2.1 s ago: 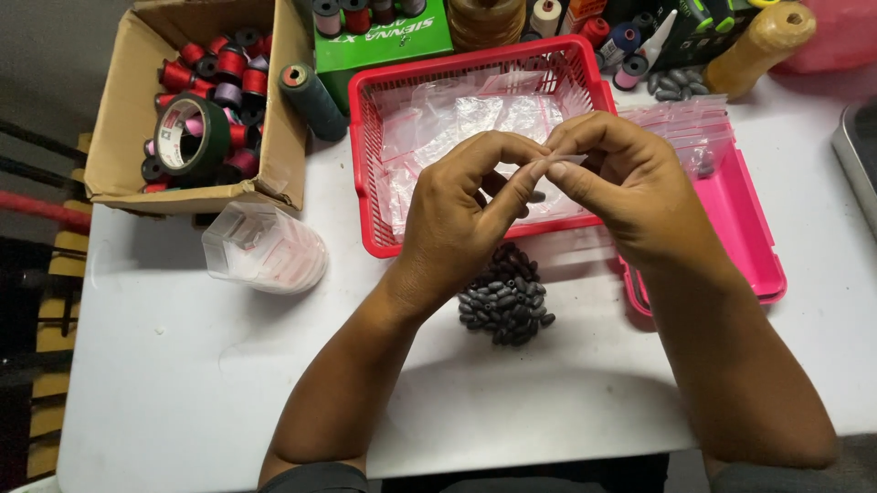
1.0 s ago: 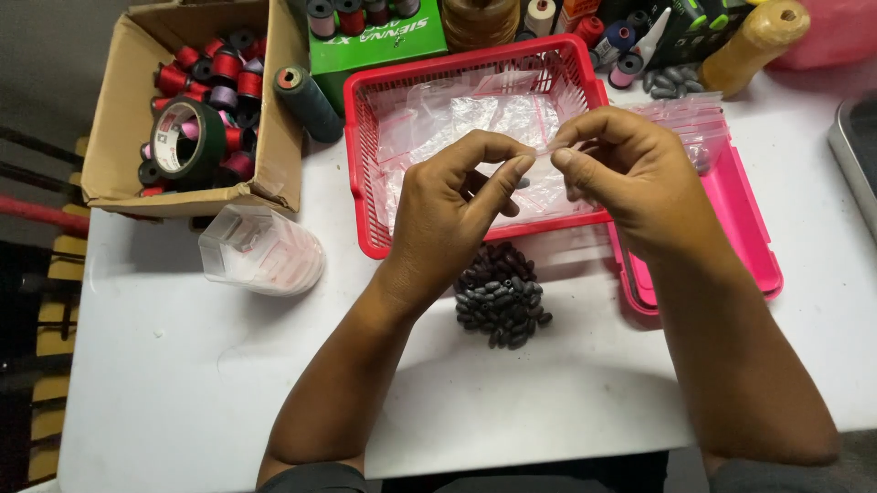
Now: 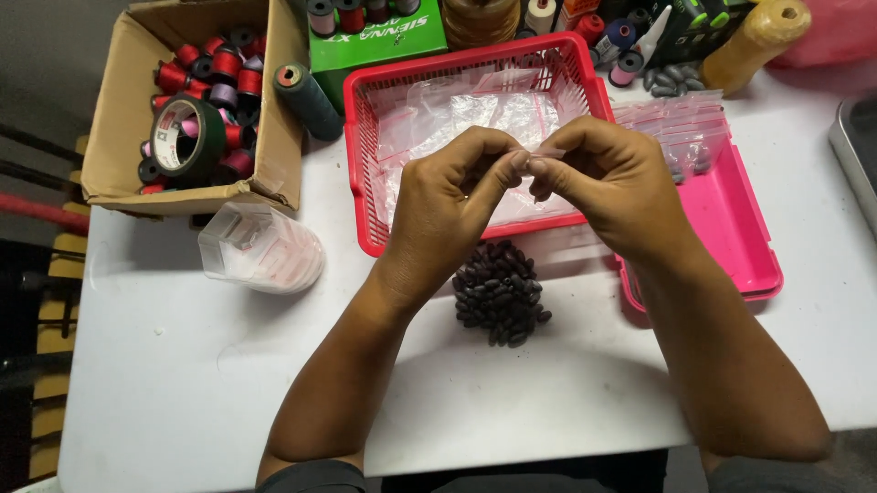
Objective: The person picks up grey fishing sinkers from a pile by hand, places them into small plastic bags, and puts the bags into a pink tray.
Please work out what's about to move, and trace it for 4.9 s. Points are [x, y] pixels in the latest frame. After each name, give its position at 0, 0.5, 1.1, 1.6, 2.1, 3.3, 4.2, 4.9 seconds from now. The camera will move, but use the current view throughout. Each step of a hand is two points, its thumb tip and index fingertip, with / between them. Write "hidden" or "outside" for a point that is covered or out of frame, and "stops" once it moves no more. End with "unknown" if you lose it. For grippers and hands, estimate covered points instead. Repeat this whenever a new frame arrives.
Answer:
small clear zip bag with a grey sinker: [534, 159] [532, 163] [539, 180] [542, 192] [646, 122] [648, 118] [708, 149] [705, 157]
left hand: [522, 160]/[521, 163] [535, 166]/[523, 163] [531, 178]/[532, 182] [540, 176]/[533, 166] [491, 145]/[485, 161] [498, 149]/[492, 163] stops
right hand: [530, 168]/[536, 164] [545, 145]/[531, 171] [529, 202]/[533, 189] [536, 192]/[551, 201] [637, 116]/[610, 148] [630, 109]/[606, 143] [734, 150]/[717, 141] [718, 158]/[706, 152]

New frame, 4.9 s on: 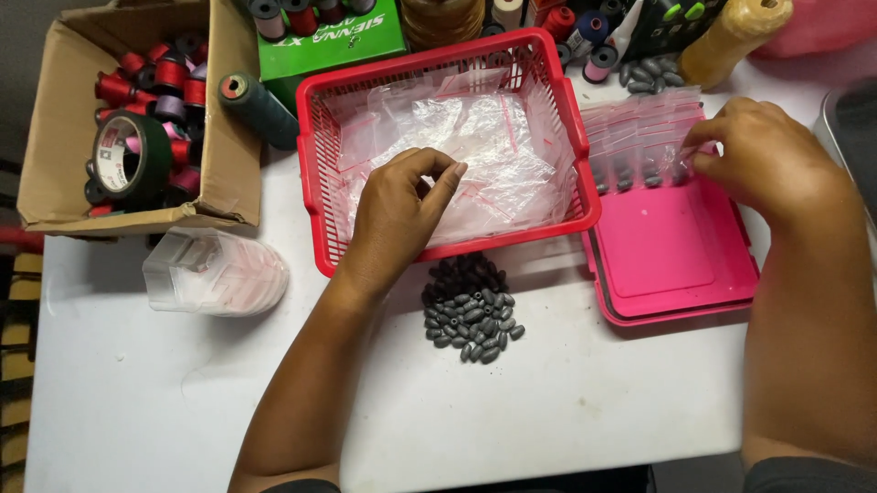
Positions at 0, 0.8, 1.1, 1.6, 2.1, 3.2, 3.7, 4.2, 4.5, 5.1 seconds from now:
small clear zip bag: hidden hidden hidden hidden hidden hidden [206, 252] [179, 229] [367, 168] [483, 196]
left hand: [462, 168]/[458, 179] [462, 175]/[454, 186] [463, 182]/[454, 187] [460, 179]/[454, 182] [217, 217]/[224, 209] [207, 265]/[196, 262] [186, 277]/[196, 275] [164, 242]/[159, 233] [356, 196]/[362, 190] [466, 212]/[451, 211]
right hand: [697, 159]/[686, 152] [679, 150]/[679, 153] [718, 183]/[715, 151] [788, 183]/[775, 153] [802, 153]/[797, 120] [750, 142]/[748, 112] [723, 148]/[733, 111] [733, 150]/[738, 114] [571, 203]/[569, 169] [495, 197]/[508, 198]

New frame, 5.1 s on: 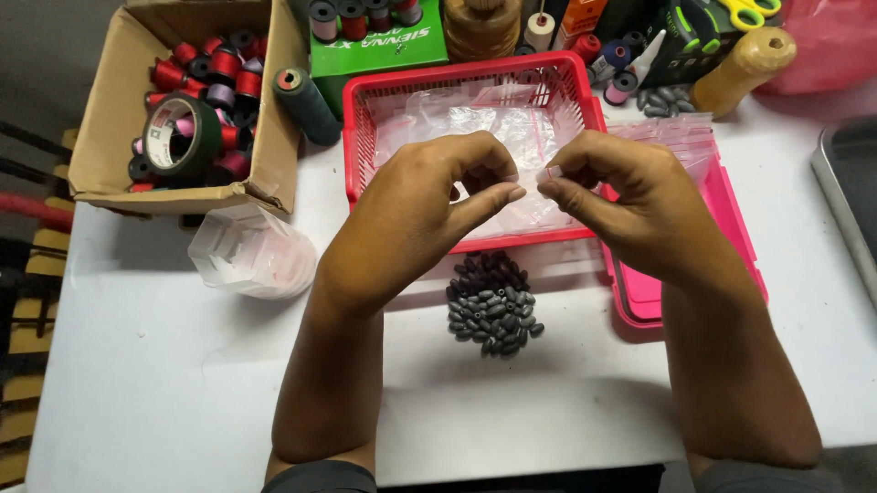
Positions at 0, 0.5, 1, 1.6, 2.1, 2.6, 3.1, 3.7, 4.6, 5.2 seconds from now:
small clear zip bag: [534, 183] [557, 182] [532, 176] [559, 186] [564, 196] [575, 178] [570, 174] [563, 184] [559, 187] [545, 193]
left hand: [523, 194]/[509, 193] [556, 225]/[547, 184] [551, 204]/[548, 161] [562, 215]/[561, 156] [550, 242]/[560, 160] [551, 189]/[543, 165] [551, 211]/[553, 159] [530, 165]/[525, 179] [526, 162]/[509, 181] [515, 160]/[499, 180]
right hand: [541, 187]/[553, 190] [551, 157]/[594, 212] [586, 178]/[561, 164] [566, 219]/[544, 193] [579, 205]/[534, 202] [593, 194]/[544, 188] [573, 205]/[537, 170] [562, 210]/[525, 182] [562, 215]/[523, 196] [541, 220]/[506, 195]

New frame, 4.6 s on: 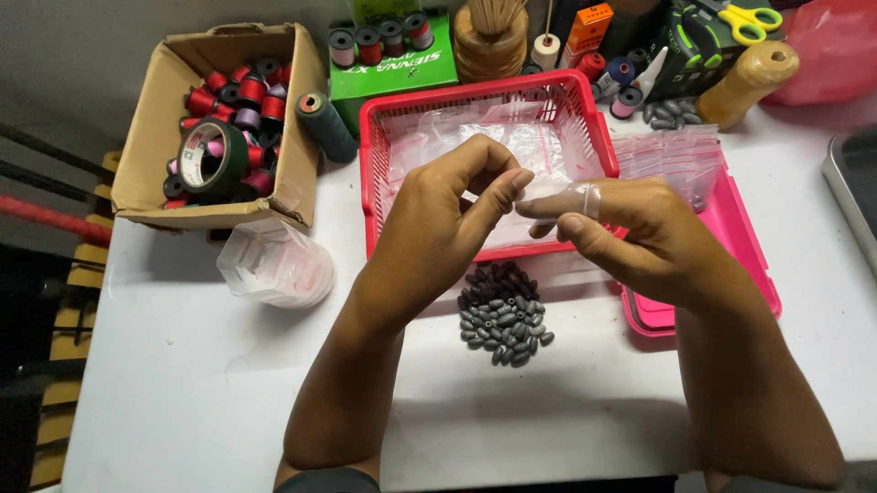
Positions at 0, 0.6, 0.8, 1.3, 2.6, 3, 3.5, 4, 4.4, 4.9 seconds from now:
small clear zip bag: [559, 199] [547, 204] [540, 203] [547, 201] [510, 180] [505, 172] [502, 165] [509, 176] [527, 190] [538, 199]
grey oval fishing sinker: [547, 338] [547, 338] [547, 338] [547, 338] [547, 338] [547, 338] [549, 341] [607, 228] [550, 181] [511, 232]
left hand: [526, 175]/[512, 193] [516, 174]/[503, 193] [509, 169]/[493, 189] [521, 172]/[507, 194] [537, 210]/[531, 156] [528, 182]/[545, 149] [484, 128]/[541, 147] [504, 149]/[553, 168] [519, 163]/[564, 180] [536, 169]/[570, 203]
right hand: [563, 225]/[527, 207] [544, 229]/[511, 207] [538, 236]/[509, 211] [532, 234]/[518, 221] [661, 181]/[593, 188] [560, 339]/[567, 327] [560, 346]/[568, 345] [626, 243]/[642, 200] [571, 183]/[576, 159] [561, 204]/[554, 188]

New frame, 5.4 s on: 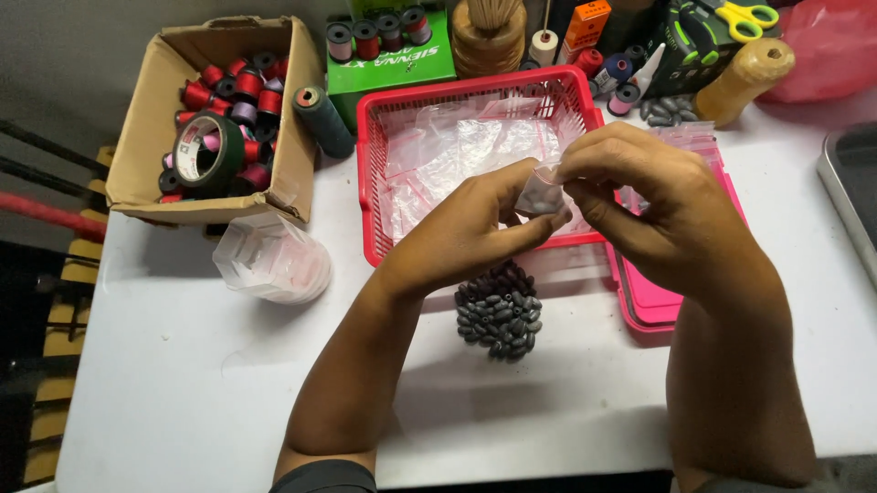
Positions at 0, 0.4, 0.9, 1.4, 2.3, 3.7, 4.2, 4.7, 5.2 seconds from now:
small clear zip bag: [541, 192] [553, 177] [540, 156] [538, 156] [534, 144] [539, 156] [531, 160] [533, 164] [531, 170]
grey oval fishing sinker: [540, 205] [543, 205] [541, 170] [534, 170] [525, 158] [528, 169] [522, 178] [523, 180] [518, 184]
left hand: [568, 217]/[558, 213] [554, 192]/[549, 194] [533, 170]/[531, 165] [529, 165]/[530, 168] [520, 155]/[516, 158] [527, 155]/[534, 163] [527, 162]/[521, 173] [532, 169]/[531, 165] [525, 163]/[527, 167]
right hand: [567, 189]/[557, 184] [576, 184]/[568, 134] [554, 161]/[548, 156] [550, 162]/[546, 165] [542, 153]/[543, 145] [530, 167]/[543, 163] [538, 162]/[537, 162] [537, 162]/[540, 164] [552, 149]/[537, 169]

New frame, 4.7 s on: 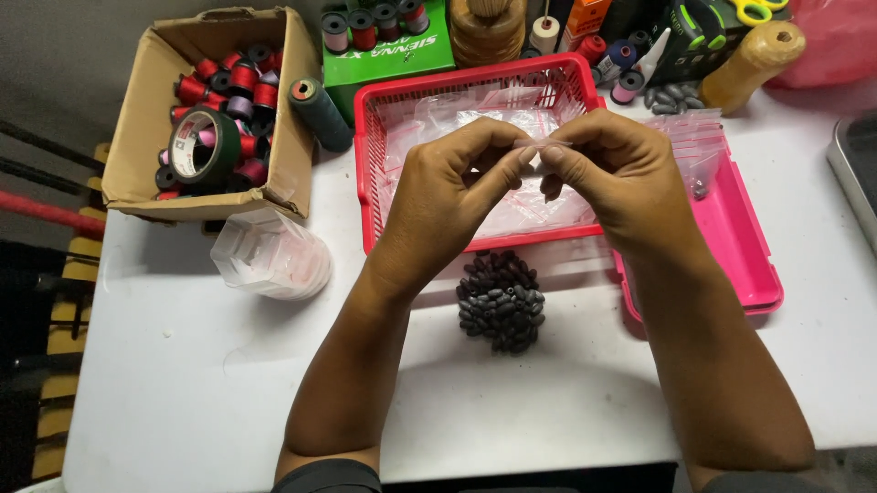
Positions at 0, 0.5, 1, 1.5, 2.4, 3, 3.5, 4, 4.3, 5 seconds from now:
small clear zip bag: [536, 153] [534, 160] [497, 136] [533, 127] [535, 136] [535, 149] [531, 159] [529, 157] [537, 172] [597, 168]
grey oval fishing sinker: [526, 170] [522, 175] [497, 148] [535, 140] [524, 153] [524, 163] [522, 170] [541, 176] [553, 180] [581, 188]
left hand: [535, 158]/[534, 155] [528, 152]/[530, 157] [494, 124]/[496, 137] [518, 136]/[515, 117] [524, 141]/[526, 138] [528, 148]/[533, 150] [526, 152]/[531, 157] [521, 149]/[527, 153] [525, 165]/[528, 170] [508, 160]/[502, 142]
right hand: [540, 152]/[543, 154] [555, 137]/[540, 159] [601, 106]/[560, 109] [550, 132]/[538, 125] [543, 138]/[538, 130] [527, 153]/[531, 143] [532, 156]/[532, 151] [546, 141]/[541, 150] [523, 181]/[529, 172] [613, 153]/[590, 188]

